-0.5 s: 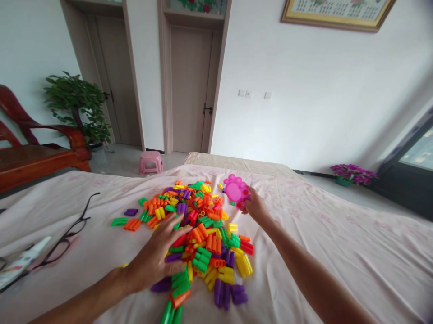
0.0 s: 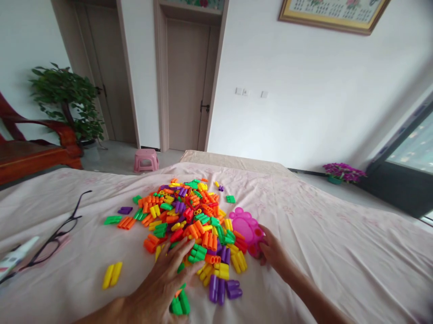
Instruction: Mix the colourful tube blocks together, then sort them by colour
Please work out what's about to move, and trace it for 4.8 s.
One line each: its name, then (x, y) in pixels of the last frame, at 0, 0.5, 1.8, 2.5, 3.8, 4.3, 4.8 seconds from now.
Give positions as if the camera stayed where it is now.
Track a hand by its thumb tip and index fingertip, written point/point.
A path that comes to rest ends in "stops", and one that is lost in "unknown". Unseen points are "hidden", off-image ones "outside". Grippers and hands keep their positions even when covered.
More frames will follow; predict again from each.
pink paw-shaped plastic scoop: (246, 229) (228, 222) hidden (269, 208) (297, 217) (258, 205) (218, 245)
pile of colourful tube blocks: (189, 229) (189, 226) (172, 217) stops
left hand: (180, 313)/(203, 262) (203, 241)/(210, 224) (209, 227)/(215, 212) (218, 274)/(231, 267) (211, 277)/(230, 267) (211, 270)/(227, 263) (212, 260)/(222, 232)
right hand: (260, 245)/(256, 225) (226, 234)/(223, 215) unknown

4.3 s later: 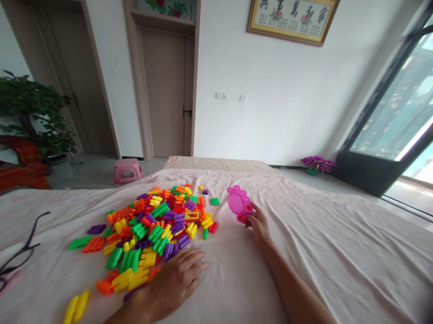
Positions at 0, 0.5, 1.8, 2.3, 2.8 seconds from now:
pink paw-shaped plastic scoop: (239, 203) (199, 251) (94, 215) (97, 214) (102, 212)
left hand: (193, 279)/(210, 267) (194, 268)/(203, 236) (99, 223)/(95, 217) (105, 223)/(103, 215) (109, 221)/(108, 213)
right hand: (248, 215)/(250, 202) (218, 225)/(213, 218) (212, 232)/(207, 232) (207, 196)/(207, 190) (184, 204)/(185, 198)

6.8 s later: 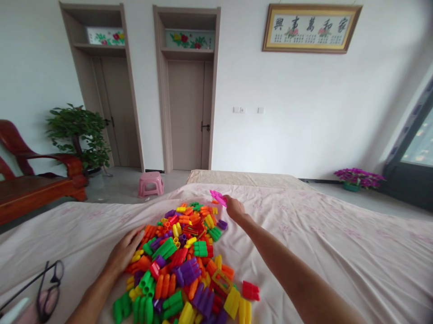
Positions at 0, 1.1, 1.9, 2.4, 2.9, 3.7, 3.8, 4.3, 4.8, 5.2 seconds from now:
pink paw-shaped plastic scoop: (219, 198) (214, 192) (193, 203) (204, 215) (218, 232) (187, 223) (183, 222) (237, 240) (235, 274) (212, 270)
pile of colourful tube blocks: (181, 261) (181, 271) (180, 272) (174, 283) (181, 276) (173, 284) (173, 284) (160, 283) (160, 278) (154, 279)
left hand: (143, 232)/(146, 227) (133, 230)/(142, 226) (139, 230)/(146, 225) (128, 238)/(135, 226) outside/(168, 308) (151, 261)/(153, 238) (149, 260)/(151, 237) outside/(190, 314) outside/(221, 295) (185, 279)/(197, 259)
right hand: (229, 204)/(223, 199) (225, 198)/(218, 191) (202, 206)/(198, 202) unknown

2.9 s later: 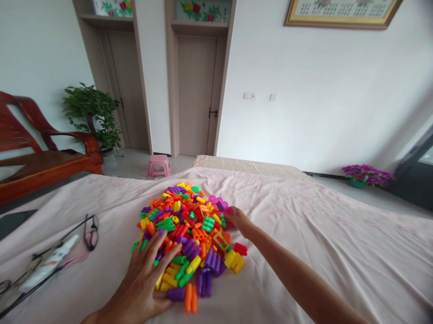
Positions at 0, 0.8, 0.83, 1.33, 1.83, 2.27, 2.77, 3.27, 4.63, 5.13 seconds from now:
pink paw-shaped plastic scoop: (219, 206) (194, 195) (191, 194) (234, 213) (230, 235) (213, 230) (216, 192) (205, 202) (231, 197) (230, 197)
pile of colourful tube blocks: (187, 234) (183, 236) (183, 236) (172, 236) (171, 234) (168, 233) (169, 231) (170, 233) (178, 238) (182, 238)
left hand: (167, 286)/(179, 248) (166, 219)/(167, 203) (164, 218)/(165, 203) (188, 295)/(195, 251) (208, 277)/(218, 246) (191, 233)/(201, 221) (152, 202)/(152, 200) (164, 200)/(165, 199) (171, 177)/(171, 177) (190, 182)/(193, 188)
right hand: (224, 218)/(226, 218) (195, 212)/(194, 208) (195, 209)/(193, 206) (240, 219)/(240, 217) (235, 247)/(236, 245) (210, 233)/(209, 230) (219, 200)/(221, 195) (204, 210)/(206, 207) (234, 204)/(236, 201) (233, 204)/(235, 200)

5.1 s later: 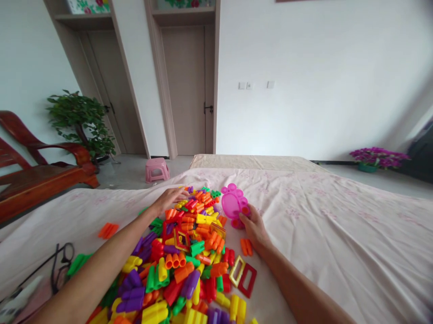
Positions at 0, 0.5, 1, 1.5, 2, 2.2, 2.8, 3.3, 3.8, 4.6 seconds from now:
pile of colourful tube blocks: (179, 259) (177, 265) (174, 271) (177, 271) (179, 272) (188, 268) (193, 269) (196, 268) (208, 252) (198, 240)

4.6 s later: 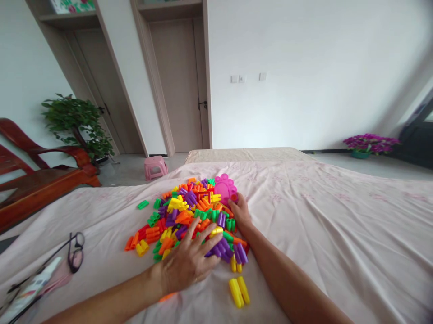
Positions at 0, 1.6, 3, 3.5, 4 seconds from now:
left hand: (214, 270)/(219, 259) (195, 280)/(209, 259) (173, 187)/(179, 185) (195, 225)/(191, 217) (187, 223)/(187, 218)

